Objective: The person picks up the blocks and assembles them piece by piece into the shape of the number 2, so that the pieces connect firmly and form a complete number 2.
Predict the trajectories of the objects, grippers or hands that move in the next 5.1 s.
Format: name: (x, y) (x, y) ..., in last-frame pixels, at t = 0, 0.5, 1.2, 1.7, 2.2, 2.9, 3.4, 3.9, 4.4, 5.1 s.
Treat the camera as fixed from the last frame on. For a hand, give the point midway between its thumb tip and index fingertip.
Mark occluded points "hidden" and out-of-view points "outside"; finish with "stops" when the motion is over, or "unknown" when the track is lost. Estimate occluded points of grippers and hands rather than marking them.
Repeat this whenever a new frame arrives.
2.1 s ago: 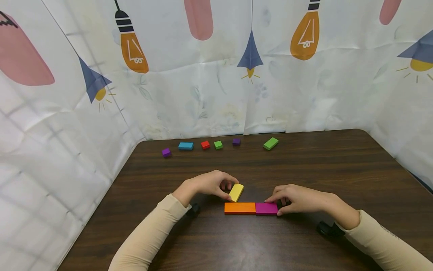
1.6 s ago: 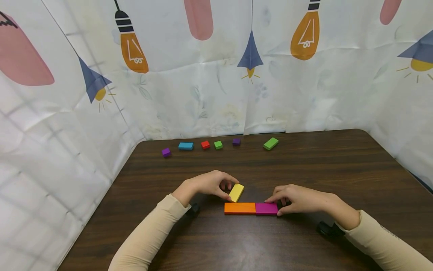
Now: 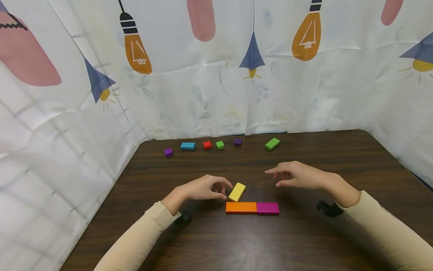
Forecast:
green rectangular block: (272, 144) (272, 144) (272, 144) (272, 143) (272, 143) (270, 144) (267, 147) (265, 149) (259, 154) (251, 163)
right hand: (267, 182) (264, 162) (267, 145) (269, 143) (268, 143) (266, 144) (263, 147) (260, 150) (254, 155) (246, 165)

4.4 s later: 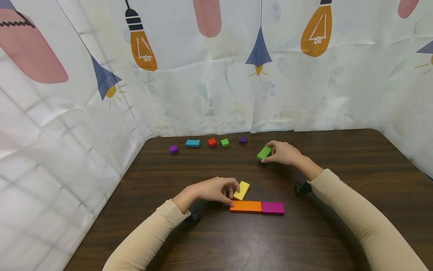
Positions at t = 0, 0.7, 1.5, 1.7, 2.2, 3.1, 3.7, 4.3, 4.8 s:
green rectangular block: (265, 153) (256, 162) (251, 170) (251, 172) (250, 173) stops
right hand: (260, 154) (251, 164) (246, 172) (245, 174) stops

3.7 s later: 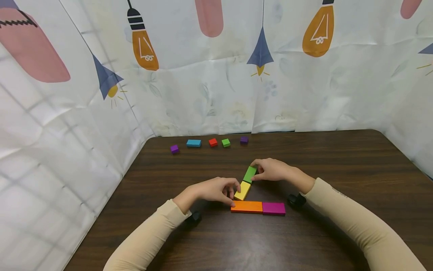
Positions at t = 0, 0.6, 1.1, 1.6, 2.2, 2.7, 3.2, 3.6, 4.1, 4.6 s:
right hand: (246, 175) (246, 176) (246, 176) (246, 176) (247, 172) (248, 162) (248, 152) (247, 145) (245, 142) (243, 143)

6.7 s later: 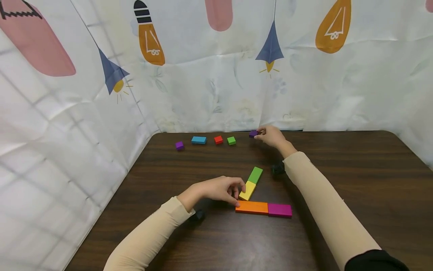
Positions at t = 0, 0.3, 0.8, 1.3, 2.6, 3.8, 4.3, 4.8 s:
small dark purple block: (254, 134) (254, 133) (255, 139) (258, 143) (260, 155) (260, 162) stops
right hand: (250, 134) (251, 134) (252, 140) (255, 144) (257, 157) (257, 164) stops

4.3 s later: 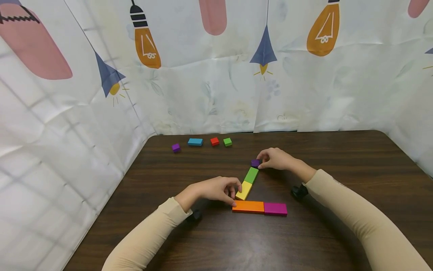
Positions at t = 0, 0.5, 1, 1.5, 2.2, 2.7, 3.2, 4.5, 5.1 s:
right hand: (253, 165) (253, 166) (253, 166) (253, 166) (253, 166) (254, 166) (254, 166) (254, 170) (251, 191)

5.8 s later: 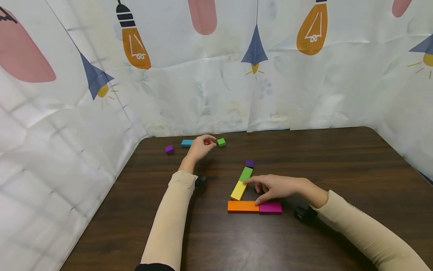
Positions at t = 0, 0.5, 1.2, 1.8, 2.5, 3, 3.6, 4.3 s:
small green square block: (221, 142) (221, 142) (221, 142) (222, 142) (222, 143) (224, 143) (228, 145) (234, 147)
left hand: (209, 142) (210, 142) (212, 141) (213, 143) (213, 145) (215, 144) (220, 146) (225, 149)

